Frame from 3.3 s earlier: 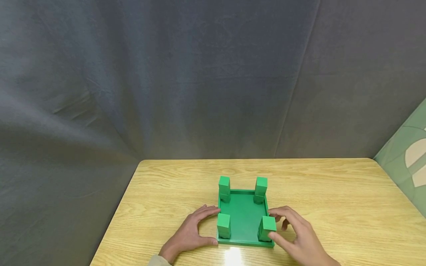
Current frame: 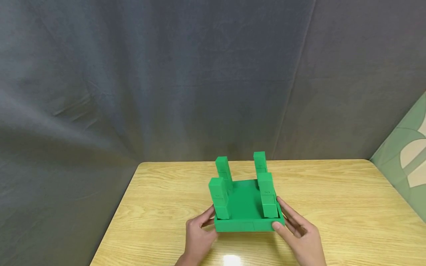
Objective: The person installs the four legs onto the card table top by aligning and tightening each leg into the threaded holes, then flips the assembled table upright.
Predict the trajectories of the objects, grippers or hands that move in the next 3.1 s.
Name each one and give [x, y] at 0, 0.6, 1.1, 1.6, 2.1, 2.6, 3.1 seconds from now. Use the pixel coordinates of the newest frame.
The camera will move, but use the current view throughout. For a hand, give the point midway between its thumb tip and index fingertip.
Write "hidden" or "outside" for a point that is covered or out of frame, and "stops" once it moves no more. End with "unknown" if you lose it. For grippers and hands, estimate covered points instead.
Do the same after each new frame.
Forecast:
green table leg: [268, 194] [269, 194] [270, 185] [265, 186] hidden hidden hidden
green square table top: [247, 207] [247, 217] [250, 218] [247, 224] [247, 227] [250, 219] [249, 211]
left hand: [227, 212] [220, 213] [226, 216] [224, 214] [219, 208] [213, 202] [212, 200]
right hand: [280, 209] [282, 215] [286, 217] [284, 219] [291, 217] [293, 214] [292, 211]

